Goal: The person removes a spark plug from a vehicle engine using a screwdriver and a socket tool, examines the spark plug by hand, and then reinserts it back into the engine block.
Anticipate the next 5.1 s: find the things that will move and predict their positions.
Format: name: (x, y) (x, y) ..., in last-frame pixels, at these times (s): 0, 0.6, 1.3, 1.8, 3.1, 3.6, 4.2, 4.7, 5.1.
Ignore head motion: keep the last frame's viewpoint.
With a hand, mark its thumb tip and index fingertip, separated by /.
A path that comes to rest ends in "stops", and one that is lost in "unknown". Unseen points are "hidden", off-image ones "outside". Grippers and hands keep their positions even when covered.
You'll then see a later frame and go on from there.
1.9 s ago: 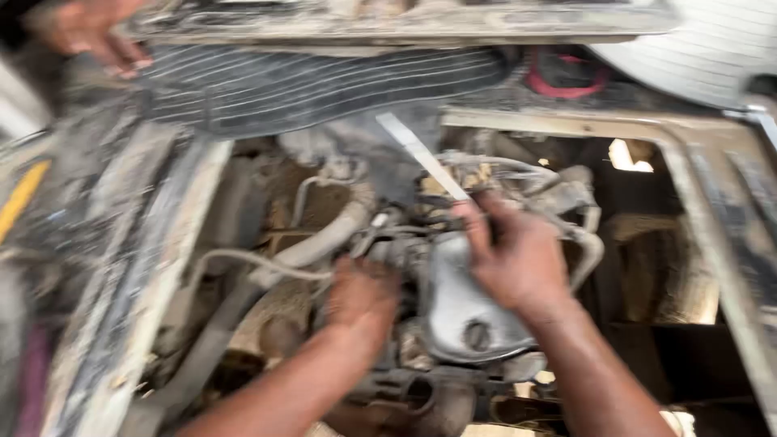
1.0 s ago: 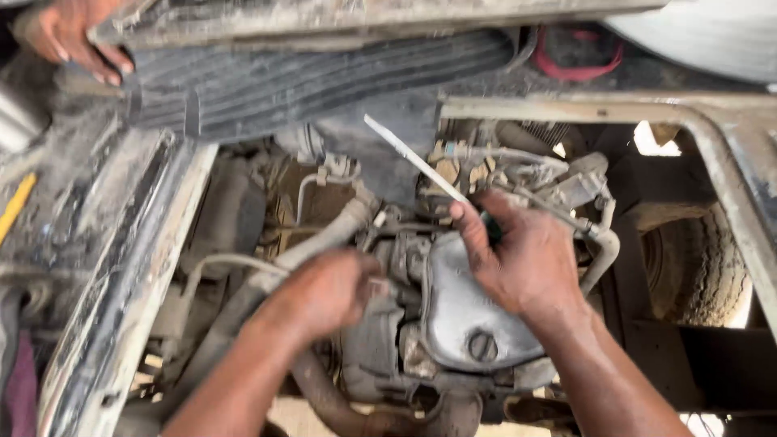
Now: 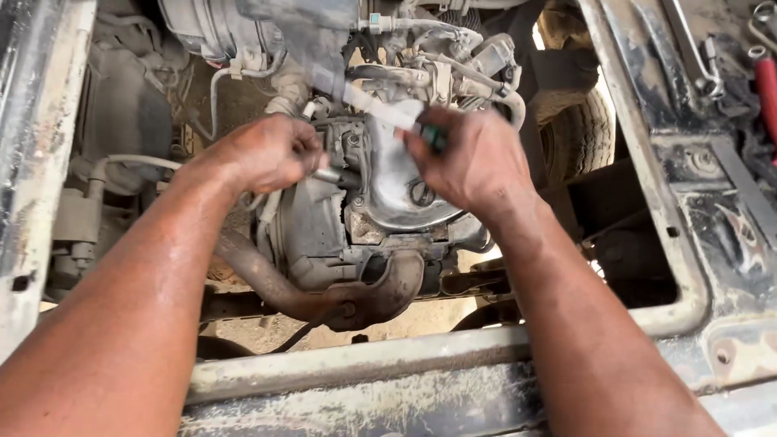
metal tube socket wrench: (330, 175) (324, 184) (338, 190) (340, 187) (336, 177) (336, 177) (330, 180) (321, 177) (324, 182)
left hand: (325, 165)/(314, 164) (322, 173)/(317, 172) (325, 189)/(324, 179) (325, 168)/(328, 180) (253, 66)/(262, 73) (225, 67)/(238, 77) (328, 156)/(320, 159) (307, 142)/(302, 143) (297, 159)/(313, 162)
right hand: (414, 136)/(423, 129) (410, 135)/(428, 129) (409, 134)/(426, 130) (409, 133)/(427, 132) (408, 131)/(425, 134) (415, 129)/(431, 130) (411, 138)/(406, 127) (424, 133)/(418, 120) (423, 139)/(419, 130)

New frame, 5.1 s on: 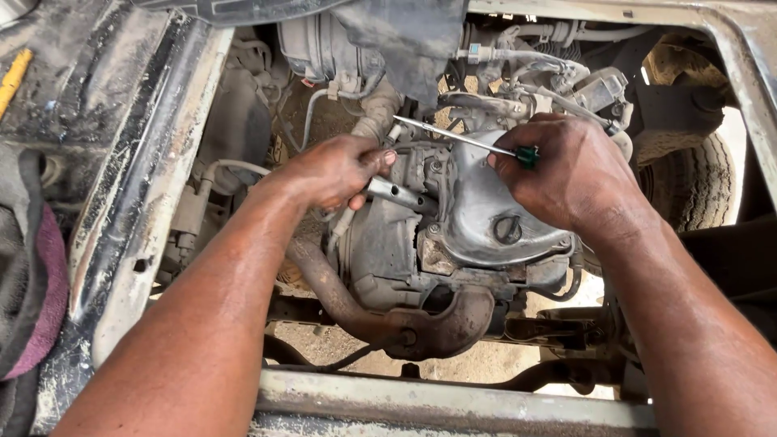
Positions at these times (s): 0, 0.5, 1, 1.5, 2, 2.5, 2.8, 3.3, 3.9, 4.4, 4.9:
left hand: (376, 169)/(389, 174) (383, 164)/(367, 163) (400, 193)/(390, 163) (381, 169)/(382, 178) (387, 162)/(380, 182) (382, 169)/(367, 167) (377, 185)/(367, 156) (388, 177)/(383, 178) (377, 167)/(374, 179) (383, 170)/(379, 185) (400, 179)/(393, 169)

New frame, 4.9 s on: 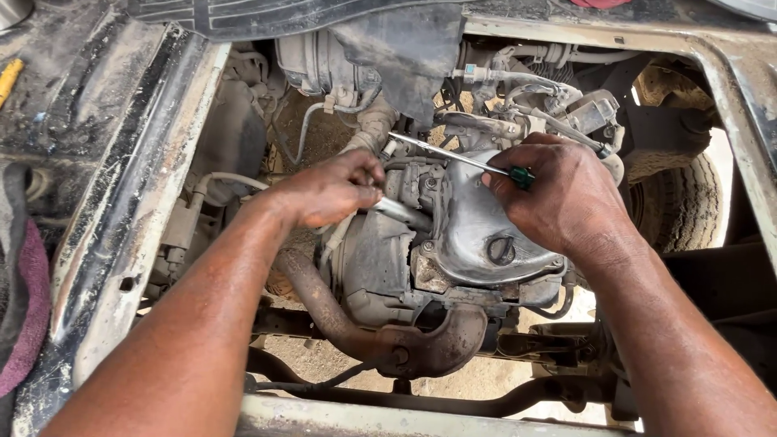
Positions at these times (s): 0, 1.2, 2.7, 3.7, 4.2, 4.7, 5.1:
green-handled screwdriver: (475, 164) (481, 162) (482, 156) (480, 149) (501, 139) (491, 149) (489, 148)
metal tube socket wrench: (398, 212) (400, 212) (402, 214) (385, 144) (480, 124) (473, 138) (473, 140)
left hand: (393, 191)/(387, 179) (387, 208)/(384, 182) (390, 202)/(375, 200) (333, 84)/(355, 129) (396, 233)/(396, 213) (423, 213)/(406, 230) (408, 216)/(407, 226)
right hand: (491, 183)/(495, 171) (501, 185)/(501, 173) (496, 177)/(503, 165) (455, 181)/(475, 132) (507, 146)/(515, 123) (495, 160)/(509, 135) (493, 159)/(506, 137)

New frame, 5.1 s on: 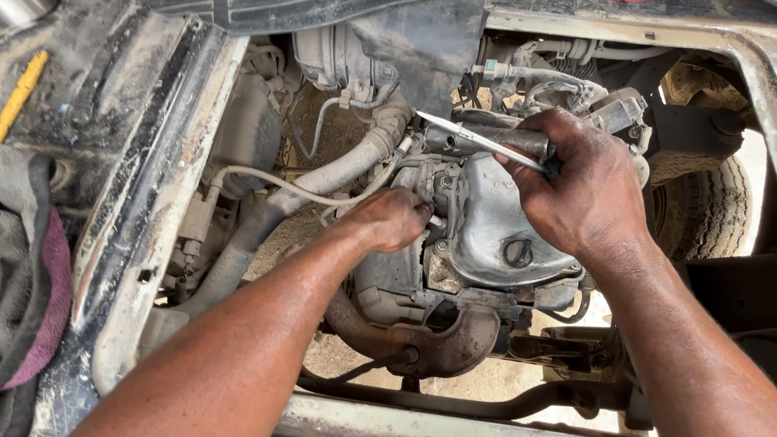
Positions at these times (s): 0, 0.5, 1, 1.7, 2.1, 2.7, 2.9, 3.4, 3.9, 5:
left hand: (419, 217)/(418, 228) (429, 213)/(415, 228) (433, 205)/(416, 229) (443, 203)/(428, 224) (406, 225)/(420, 196) (422, 218)/(421, 203) (417, 214)/(416, 211) (426, 225)/(421, 223) (437, 207)/(418, 228) (439, 201)/(421, 225)

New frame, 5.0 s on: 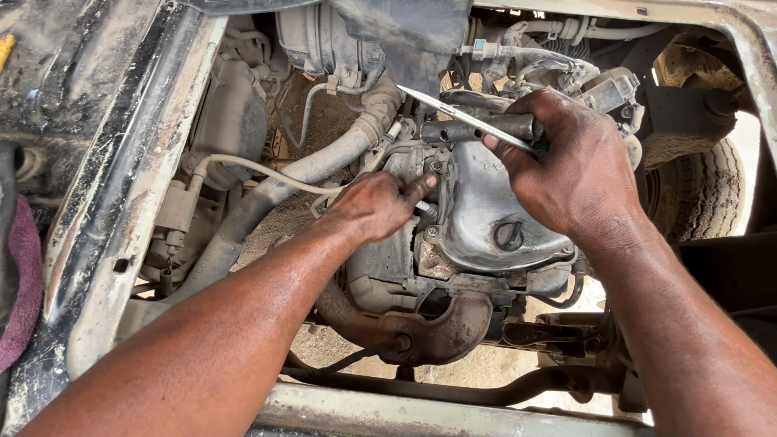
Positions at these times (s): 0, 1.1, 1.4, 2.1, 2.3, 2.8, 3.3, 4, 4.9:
green-handled screwdriver: (488, 129) (487, 127) (489, 127) (486, 128) (486, 130) (486, 128) (489, 132) (505, 128) (513, 137)
metal tube socket wrench: (478, 129) (477, 128) (480, 130) (476, 130) (477, 132) (476, 132) (481, 134) (489, 133) (498, 142)
spark plug: (426, 209) (424, 207) (428, 208) (425, 209) (428, 210) (425, 209) (428, 205) (415, 183) (444, 182)
left hand: (429, 191)/(411, 216) (393, 214)/(403, 196) (397, 211)/(396, 207) (408, 224)/(407, 210) (408, 214)/(401, 214) (417, 218)/(411, 204) (420, 197)/(418, 198) (401, 140)/(408, 160) (441, 175)/(452, 127)
right hand: (492, 143)/(514, 128) (491, 141)/(516, 130) (491, 141)/(513, 126) (489, 143)/(512, 131) (490, 144)/(511, 130) (490, 143)/(515, 132) (490, 145)/(518, 134) (500, 148)/(521, 127) (509, 154)/(527, 135)

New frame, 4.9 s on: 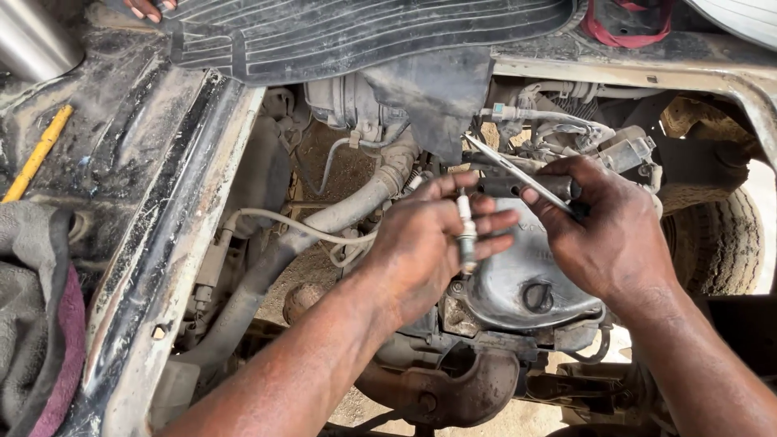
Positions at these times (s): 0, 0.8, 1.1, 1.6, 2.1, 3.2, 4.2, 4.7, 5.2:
green-handled screwdriver: (534, 185) (544, 184) (700, 184) (584, 174) (601, 176) (603, 156) (646, 147) (627, 151) (563, 224)
metal tube socket wrench: (520, 188) (535, 187) (641, 186) (556, 206) (564, 204) (560, 207) (580, 210) (576, 217) (539, 245)
spark plug: (466, 231) (480, 215) (476, 196) (474, 188) (485, 189) (482, 220) (485, 220) (478, 221) (479, 230)
left hand: (464, 225)/(473, 174) (474, 216)/(499, 155) (458, 175)/(446, 179) (464, 192)/(465, 185) (476, 190)/(476, 188) (447, 175)/(489, 201) (464, 165)/(482, 195) (457, 169)/(483, 220) (456, 183)/(468, 236)
right hand: (531, 202)/(549, 181) (551, 207)/(556, 196) (730, 149)/(666, 153) (553, 185)/(540, 173) (569, 181)/(554, 160) (524, 218)/(528, 183) (592, 185)/(571, 169) (584, 186)/(558, 166) (531, 243)/(528, 243)

